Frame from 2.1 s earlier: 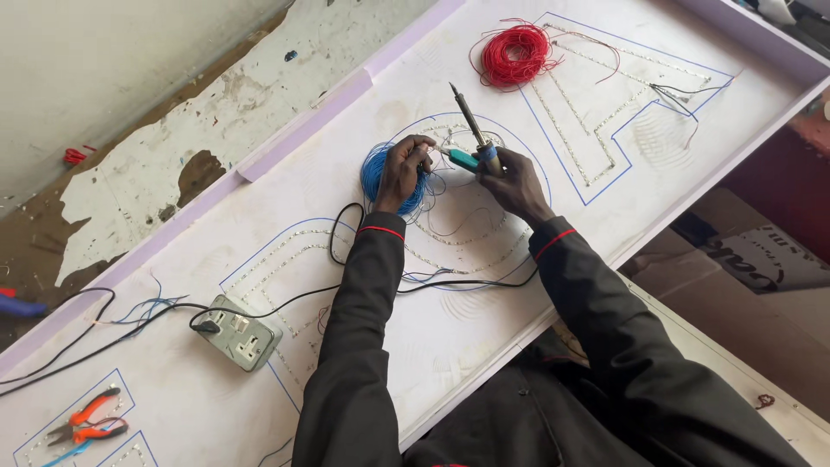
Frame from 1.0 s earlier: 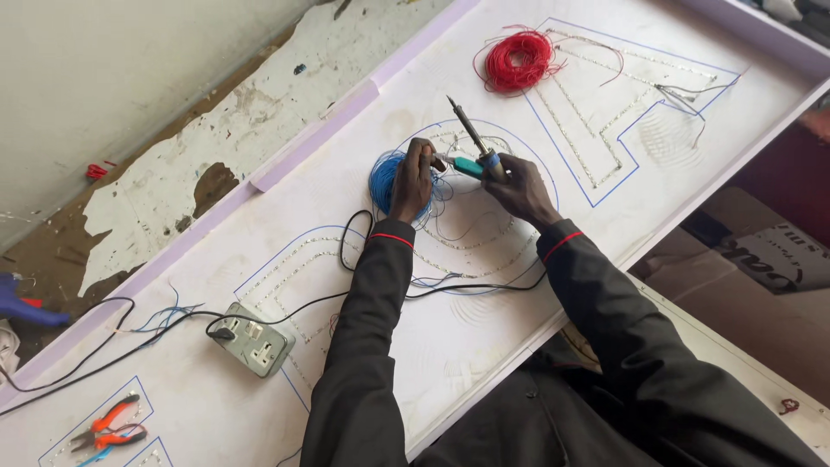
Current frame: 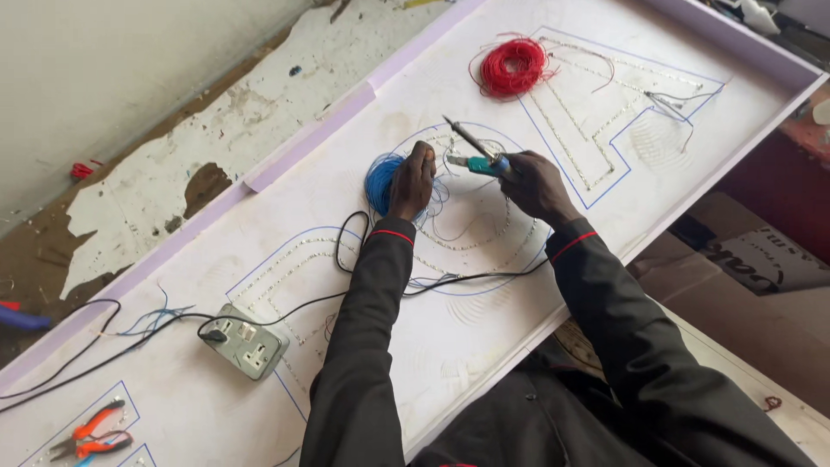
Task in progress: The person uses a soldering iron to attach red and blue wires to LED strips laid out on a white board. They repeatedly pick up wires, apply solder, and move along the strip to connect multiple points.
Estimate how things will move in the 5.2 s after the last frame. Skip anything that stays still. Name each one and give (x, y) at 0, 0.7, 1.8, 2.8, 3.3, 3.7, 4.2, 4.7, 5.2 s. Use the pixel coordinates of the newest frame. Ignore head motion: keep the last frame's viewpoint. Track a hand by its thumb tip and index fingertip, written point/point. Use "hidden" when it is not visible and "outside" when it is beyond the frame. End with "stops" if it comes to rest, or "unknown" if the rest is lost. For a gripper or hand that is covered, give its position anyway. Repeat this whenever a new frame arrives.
blue-handled soldering iron: (490, 157) (525, 145) (600, 107) (638, 111) (643, 117) (639, 119) (621, 117) (599, 112) (581, 119)
green utility knife: (477, 165) (504, 158) (544, 147) (544, 147) (544, 147) (544, 147) (544, 147) (544, 147) (536, 148)
short blue wire piece: (441, 154) (441, 150) (551, 140) hidden hidden hidden hidden hidden hidden
short red wire piece: hidden hidden hidden hidden hidden hidden (582, 122) (557, 139) (497, 118)
left hand: (427, 153)/(434, 166) (428, 146)/(438, 147) (539, 140)/(537, 139) (560, 137)/(555, 118) (593, 116)/(589, 104) (586, 114)/(580, 116) (580, 131)/(574, 136) (551, 137)/(555, 135) (503, 129)/(505, 133)
right hand: (501, 185)/(497, 163) (515, 170)/(520, 158) (562, 131)/(572, 128) (598, 125)/(602, 127) (605, 126)/(608, 129) (603, 127)/(605, 130) (584, 133)/(591, 132) (563, 148)/(573, 139) (558, 149)/(563, 142)

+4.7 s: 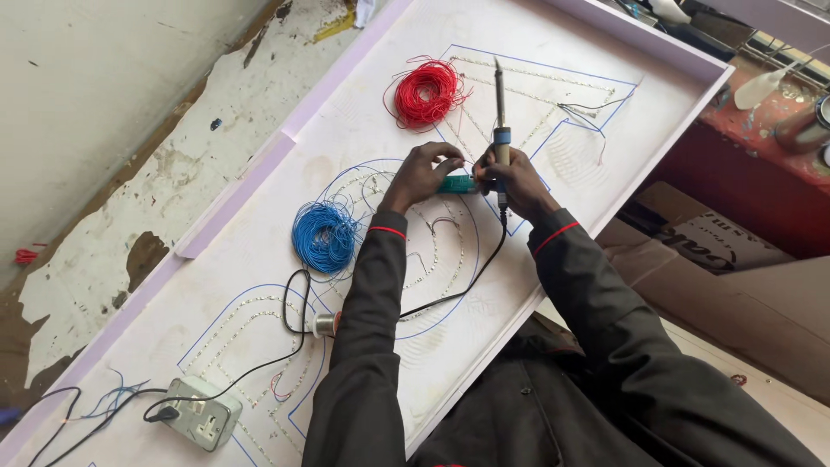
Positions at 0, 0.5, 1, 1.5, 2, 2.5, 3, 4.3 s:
blue-handled soldering iron: (502, 132) (488, 139) (471, 149) (479, 143) (476, 144) (480, 142) (485, 135) (402, 193)
green utility knife: (454, 184) (437, 184) (439, 177) (440, 165) (441, 167) (446, 163) (458, 146) (462, 187)
short red wire piece: (467, 163) (407, 146) (388, 151) (396, 146) (395, 143) (397, 144) (385, 167) hidden
left hand: (461, 161)/(466, 158) (415, 157)/(418, 160) (397, 156)/(399, 155) (404, 156)/(404, 155) (404, 155)/(404, 154) (400, 160)/(407, 162) (383, 168)/(386, 162) (398, 236)/(397, 238)
right hand: (473, 172)/(482, 162) (471, 172)/(475, 164) (463, 186)/(464, 165) (460, 175)/(462, 152) (463, 176)/(462, 153) (466, 172)/(467, 150) (472, 165)/(477, 149) (387, 228)/(402, 225)

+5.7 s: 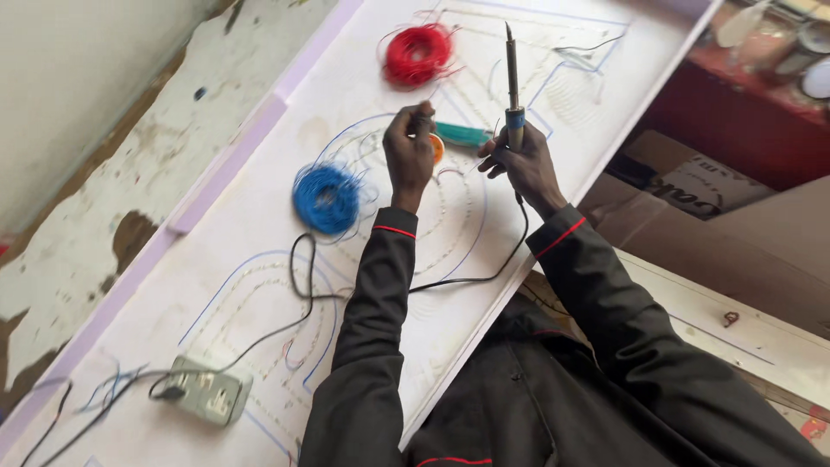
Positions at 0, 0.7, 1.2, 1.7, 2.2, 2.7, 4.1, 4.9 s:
blue-handled soldering iron: (515, 114) (546, 52) (529, 46) (509, 66) (505, 62) (475, 96) (502, 48) (515, 62)
green utility knife: (460, 135) (460, 135) (460, 135) (460, 135) (460, 135) (455, 132) (505, 35) (505, 35)
orange solder spool: (432, 148) (442, 110) (448, 87) (422, 118) (408, 120) (362, 127) stops
left hand: (432, 109)/(436, 117) (468, 104)/(448, 57) (499, 108)/(501, 98) (473, 97)/(471, 101) (458, 92)/(455, 97) (425, 83)/(425, 85) (472, 102)/(472, 108) (458, 108)/(455, 115)
right hand: (486, 147)/(494, 147) (521, 88)/(526, 87) (507, 77)/(516, 77) (503, 80)/(505, 71) (496, 95)/(503, 91) (468, 141)/(478, 122) (487, 88)/(493, 78) (503, 75)/(514, 78)

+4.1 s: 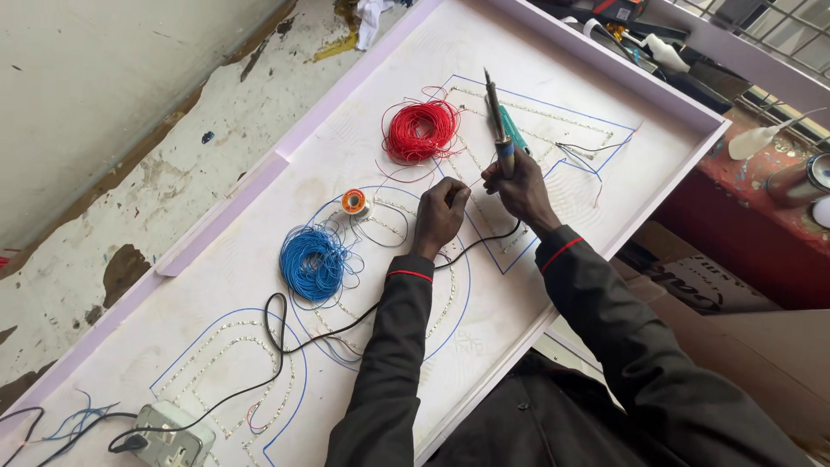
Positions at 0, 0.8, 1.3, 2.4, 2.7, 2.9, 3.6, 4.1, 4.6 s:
blue-handled soldering iron: (503, 144) (515, 159) (492, 165) (512, 211) (528, 204) (533, 198) (538, 195) stops
left hand: (468, 190)/(468, 195) (454, 194)/(451, 201) (454, 192)/(451, 199) (454, 180)/(454, 186) (458, 184)/(458, 189) stops
right hand: (485, 178)/(491, 171) (501, 172)/(513, 172) (507, 194)/(490, 185) (509, 221)/(518, 220) (532, 202)/(539, 204) (544, 192)/(547, 198) (549, 187)/(552, 192) stops

